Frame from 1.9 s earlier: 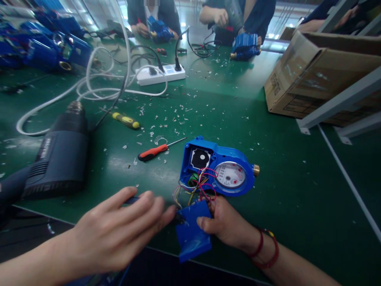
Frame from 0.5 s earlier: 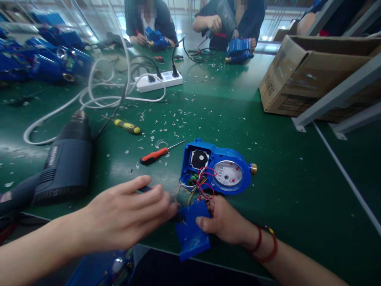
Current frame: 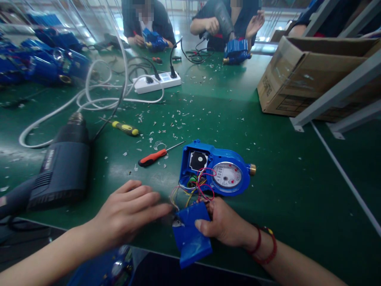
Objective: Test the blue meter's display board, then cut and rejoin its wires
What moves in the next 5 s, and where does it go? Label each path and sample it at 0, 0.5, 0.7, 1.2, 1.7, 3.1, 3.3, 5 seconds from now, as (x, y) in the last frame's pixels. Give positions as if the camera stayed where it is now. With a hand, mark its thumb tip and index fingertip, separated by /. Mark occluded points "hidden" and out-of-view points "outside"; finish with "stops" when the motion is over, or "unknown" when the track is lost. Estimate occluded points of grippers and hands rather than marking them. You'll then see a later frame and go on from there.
blue-handled cutting pliers: (160, 214) (143, 201) (129, 201) (161, 230) (161, 228) (134, 224) (136, 216) hidden
blue display board with wires: (192, 234) (189, 233) (187, 231) (179, 228) (178, 225) (180, 231) (180, 231) (186, 217)
left hand: (152, 212)/(171, 209) (137, 204)/(151, 186) (122, 209)/(132, 190) (145, 239)/(166, 212) (140, 237)/(163, 212) (144, 227)/(150, 207) (134, 224)/(144, 200) unknown
right hand: (196, 228)/(188, 220) (191, 229)/(183, 214) (191, 230)/(180, 210) (190, 235)/(178, 206) (185, 238)/(178, 211) (188, 231)/(177, 215) (189, 231)/(177, 212) (200, 225)/(187, 205)

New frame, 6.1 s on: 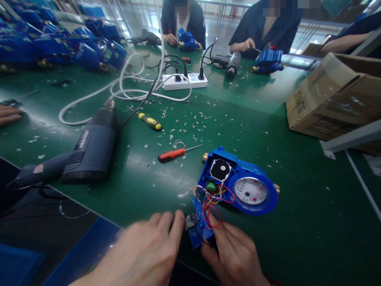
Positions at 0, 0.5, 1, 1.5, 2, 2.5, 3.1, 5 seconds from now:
blue-handled cutting pliers: (185, 225) (186, 224) (180, 223) (179, 224) (181, 223) (183, 222) (190, 220) (180, 228)
left hand: (159, 251)/(182, 220) (162, 247)/(181, 220) (159, 252)/(177, 226) (156, 252)/(175, 223) (161, 251)/(175, 231) (163, 242)/(173, 234) (161, 246)/(177, 233) (153, 257)/(181, 213)
right hand: (218, 235)/(206, 213) (214, 232)/(205, 212) (214, 231)/(204, 211) (216, 231)/(205, 212) (216, 232)/(203, 210) (215, 232)/(203, 211) (213, 231)/(205, 210) (203, 232)/(204, 215)

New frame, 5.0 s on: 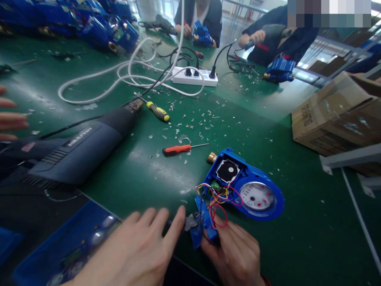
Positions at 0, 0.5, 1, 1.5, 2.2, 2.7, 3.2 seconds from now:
left hand: (154, 252)/(184, 210) (155, 244)/(184, 213) (150, 253)/(184, 214) (151, 246)/(183, 207) (149, 259)/(181, 215) (158, 247)/(182, 219) unknown
right hand: (207, 231)/(208, 215) (204, 230)/(207, 216) (204, 233)/(208, 215) (206, 230)/(208, 216) (205, 230)/(208, 214) (206, 227)/(209, 213) (208, 222)/(205, 210)

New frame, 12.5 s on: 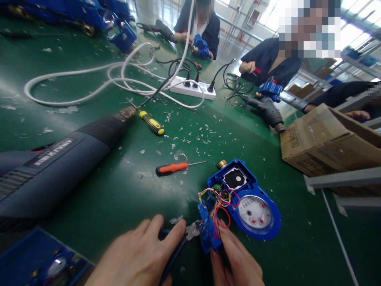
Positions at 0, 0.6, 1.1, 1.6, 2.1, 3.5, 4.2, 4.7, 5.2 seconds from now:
blue-handled cutting pliers: (180, 240) (179, 240) (180, 238) (179, 238) (183, 237) (189, 220) (180, 221) (184, 228) (187, 210)
left hand: (151, 269)/(184, 223) (152, 264)/(183, 226) (161, 256)/(187, 224) (158, 260)/(185, 218) (163, 255)/(189, 226) (180, 225)/(196, 207) (177, 229)/(187, 207) (165, 235)/(191, 212) (167, 207)/(196, 202)

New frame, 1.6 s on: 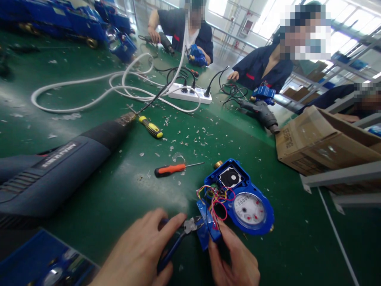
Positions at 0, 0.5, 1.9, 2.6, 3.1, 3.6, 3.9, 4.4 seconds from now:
blue-handled cutting pliers: (177, 237) (181, 235) (187, 218) (178, 220) (181, 226) (184, 208) stops
left hand: (157, 258)/(183, 217) (161, 252)/(187, 224) (178, 224)/(193, 206) (175, 227)/(185, 206) (164, 234)/(188, 210) (166, 206)/(193, 200) (166, 198)/(193, 198) (163, 205)/(189, 199)

